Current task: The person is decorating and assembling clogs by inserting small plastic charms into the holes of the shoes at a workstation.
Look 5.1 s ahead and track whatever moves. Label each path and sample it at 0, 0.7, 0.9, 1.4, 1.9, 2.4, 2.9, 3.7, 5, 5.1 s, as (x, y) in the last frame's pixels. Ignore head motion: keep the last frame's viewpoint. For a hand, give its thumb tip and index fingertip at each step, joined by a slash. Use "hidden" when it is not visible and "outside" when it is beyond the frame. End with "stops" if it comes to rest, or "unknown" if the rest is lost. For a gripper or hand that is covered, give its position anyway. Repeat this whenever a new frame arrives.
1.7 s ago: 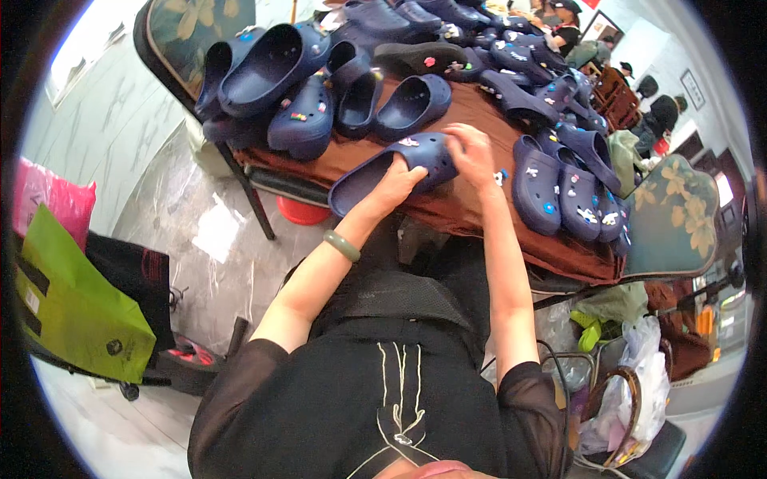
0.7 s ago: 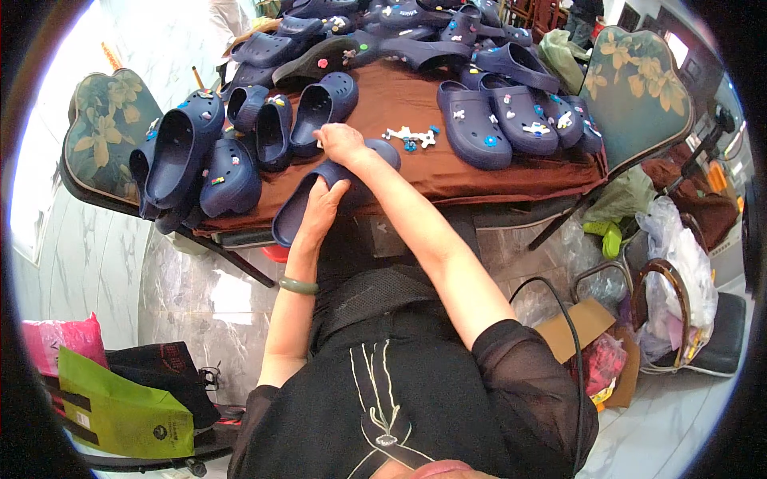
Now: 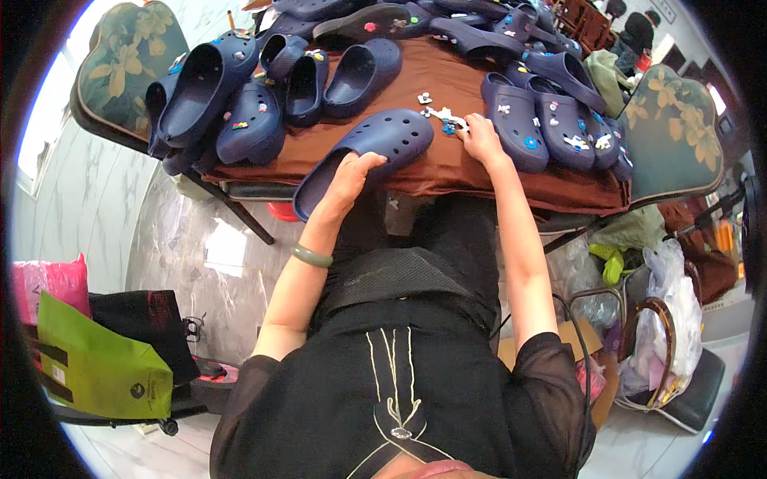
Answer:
navy blue clog: (366, 156) (365, 158) (365, 157) (362, 160) (363, 159) (364, 153) (360, 149) (362, 149) (353, 153) (348, 157)
large white figure charm: (459, 122) (456, 113) (455, 110) (414, 120) (416, 120) (404, 111) (394, 107) (396, 107) hidden hidden
round blue charm: (448, 128) (448, 128) (448, 128) (448, 128) (448, 128) (448, 128) (448, 128) (450, 125) (366, 129) (356, 130)
left hand: (380, 154)/(386, 153) (387, 150)/(391, 139) (387, 152)/(391, 138) (389, 154)/(392, 140) (390, 156)/(393, 153) (385, 140)/(391, 142) (375, 125)/(385, 129) (377, 134)/(386, 136) (385, 162)/(387, 134) (388, 163)/(389, 135)
right hand: (461, 130)/(466, 126) (479, 130)/(479, 124) (455, 118)/(454, 108) (417, 117)/(418, 110) (409, 118)/(414, 109) (437, 103)/(441, 99) (453, 116)/(459, 115) (450, 126)/(458, 122) (369, 131)/(368, 118) (375, 133)/(370, 119)

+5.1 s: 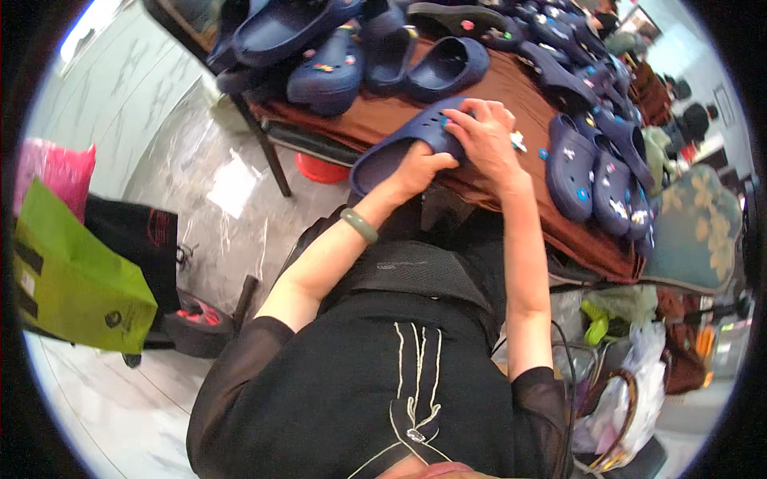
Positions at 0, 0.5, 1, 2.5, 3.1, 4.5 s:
navy blue clog: (416, 141) (422, 140) (425, 140) (432, 135) (426, 135) (426, 140)
round blue charm: (447, 121) (485, 132) (467, 140) hidden hidden (460, 147)
left hand: (454, 162)/(462, 135) (458, 134)/(467, 124) (456, 136)/(465, 130) (457, 137)/(451, 137) (449, 132)/(440, 134) (454, 152)/(446, 149)
right hand: (451, 129)/(450, 113) (489, 139)/(492, 128) (466, 149)/(473, 137) (455, 158)/(461, 141) (445, 166)/(457, 134) (460, 155)/(460, 156)

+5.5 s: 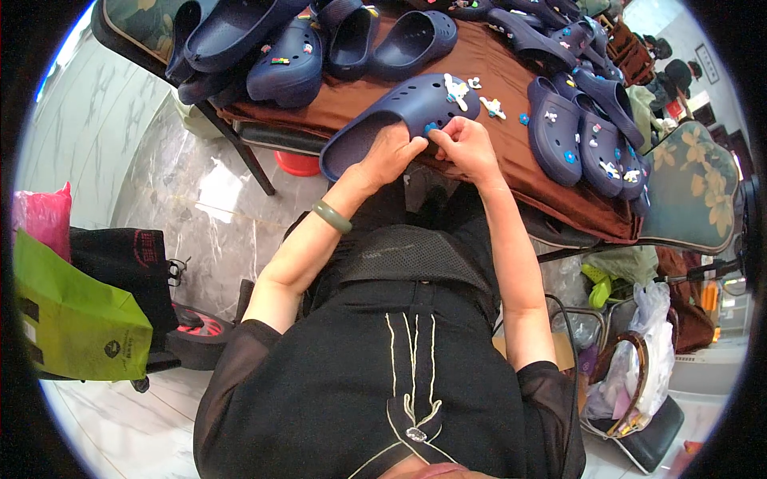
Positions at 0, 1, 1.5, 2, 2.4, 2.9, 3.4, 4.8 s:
navy blue clog: (400, 120) (398, 122) (404, 121) (405, 125) (398, 126) (395, 127) (395, 127) (389, 131)
large white figure charm: (455, 91) (459, 90) (465, 97) (474, 104) (469, 104) hidden hidden hidden
small pink and white charm: (475, 83) (475, 83) (479, 83) (482, 83) (441, 64) (408, 103) (412, 108) (412, 110)
round blue charm: (431, 128) (442, 129) (441, 134) (446, 144) (443, 143) hidden hidden hidden
left hand: (424, 140)/(431, 126) (441, 133)/(426, 130) (442, 138)/(424, 134) (444, 151)/(436, 129) (446, 149)/(432, 129) (446, 148)/(426, 138) (443, 153)/(428, 138) (449, 152)/(429, 139)
right hand: (431, 131)/(441, 139) (446, 129)/(458, 129) (469, 75)/(475, 69) (478, 82)/(485, 82) (443, 69)/(443, 60) (421, 108)/(419, 99) (424, 112)/(417, 109) (435, 111)/(422, 109)

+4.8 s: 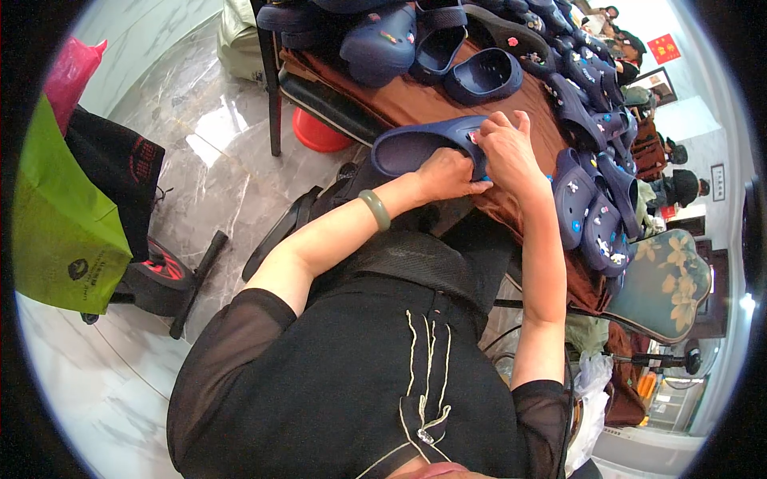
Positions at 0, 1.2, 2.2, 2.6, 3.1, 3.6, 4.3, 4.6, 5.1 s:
navy blue clog: (441, 146) (487, 143) (540, 165) (553, 126) (540, 114) stops
navy blue clog: (482, 77) (482, 77) (482, 77) (474, 98) (447, 112) (444, 130) (439, 147) (435, 154) (433, 155)
large white figure charm: hidden (527, 122) (580, 137) (575, 126) (570, 115) stops
large white figure charm: (533, 163) (533, 163) (533, 163) (533, 163) (537, 163) (541, 162) (507, 136) (505, 137) (496, 134)
small pink and white charm: (473, 138) (484, 119) (560, 130) hidden hidden hidden hidden hidden hidden
round blue charm: hidden (495, 155) (582, 162) (575, 142) (568, 122) stops
left hand: (485, 186)/(471, 167) (500, 162)/(493, 152) (472, 93)/(476, 81) (446, 121)/(450, 113) (475, 116)/(453, 115) (480, 139)/(481, 131) (473, 166)/(474, 152) (469, 170)/(472, 157) (468, 171)/(472, 161)
right hand: (491, 147)/(481, 140) (469, 189)/(488, 172) (543, 184)/(558, 172) (560, 133)/(557, 126) (513, 144)/(519, 139) (531, 159)/(539, 150) (499, 128)/(504, 119) stops

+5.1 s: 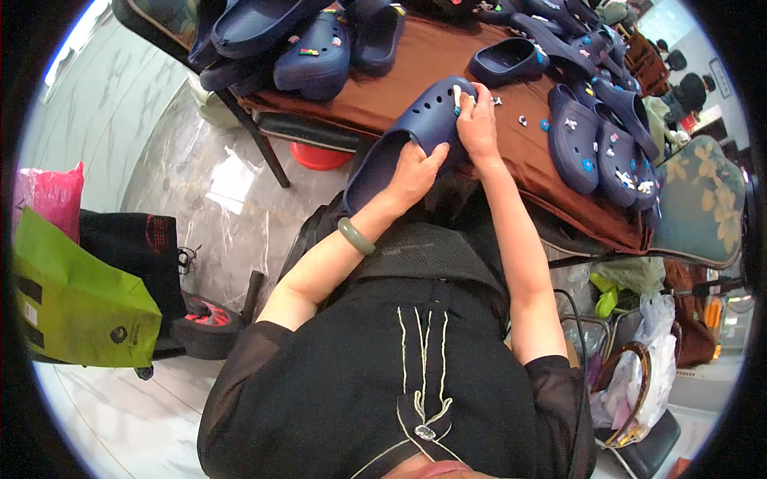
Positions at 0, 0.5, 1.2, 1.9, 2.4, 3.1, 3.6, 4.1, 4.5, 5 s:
navy blue clog: (412, 141) (418, 138) (413, 125) (414, 126) (414, 124) (405, 125) (400, 134) (413, 119) (410, 109) (406, 109)
large white figure charm: (458, 98) (470, 100) (468, 88) (468, 88) (467, 89) (462, 82) (464, 83) (465, 83) (457, 70) (456, 70)
round blue charm: (544, 125) (544, 125) (505, 127) (446, 135) (442, 134) (433, 98) (420, 90) (424, 81) (419, 69) (416, 70)
small white figure charm: (497, 101) (497, 101) (497, 101) (497, 101) (497, 101) (497, 101) (497, 101) (497, 101) (492, 99) (467, 90)
left hand: (446, 146)/(448, 134) (449, 140)/(451, 125) (435, 98)/(442, 108) (431, 99)/(439, 105) (429, 103)/(436, 107) (435, 124)/(438, 112) (438, 122)/(438, 119) (432, 111)/(435, 113) (427, 94)/(430, 97) (426, 92)/(428, 96)
right hand: (465, 94)/(473, 83) (482, 96)/(476, 87) (530, 133)/(530, 126) (446, 144)/(452, 131) (444, 150)/(446, 133) (448, 109)/(443, 96) (446, 97)/(434, 89) (501, 74)/(490, 65) (485, 102)/(491, 96) (465, 93)/(468, 84)

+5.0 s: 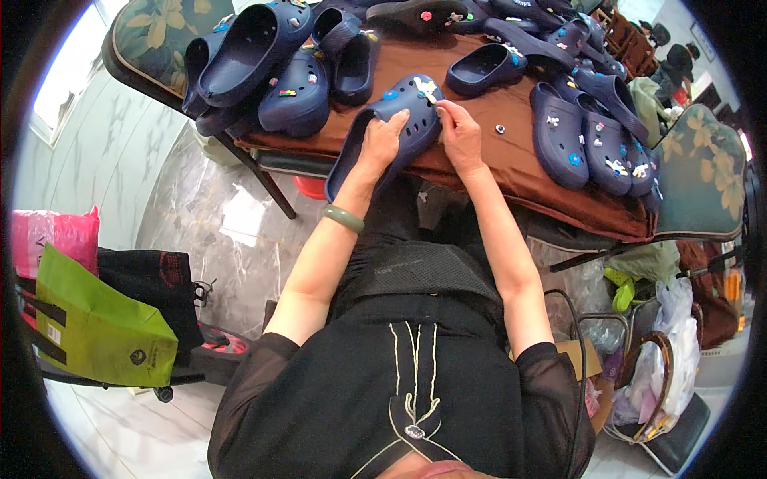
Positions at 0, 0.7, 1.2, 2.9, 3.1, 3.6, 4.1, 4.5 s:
small white figure charm: (437, 107) (406, 127) hidden (409, 138) stops
tiny round white charm: (500, 128) (500, 128) (500, 128) (431, 120) (427, 121) stops
left hand: (404, 113)/(407, 117) (403, 116)/(408, 123) (419, 123)/(411, 119) (410, 121)/(412, 124) (412, 122)/(415, 122) (411, 124)/(413, 117) (416, 126)/(418, 122) (408, 176)/(398, 168)
right hand: (440, 109)/(442, 100) (416, 142)/(411, 126) (419, 150)/(414, 136) (433, 121)/(431, 117) (428, 120)/(437, 111) (420, 119)/(446, 99) (425, 118)/(445, 106) (436, 115)/(438, 111)

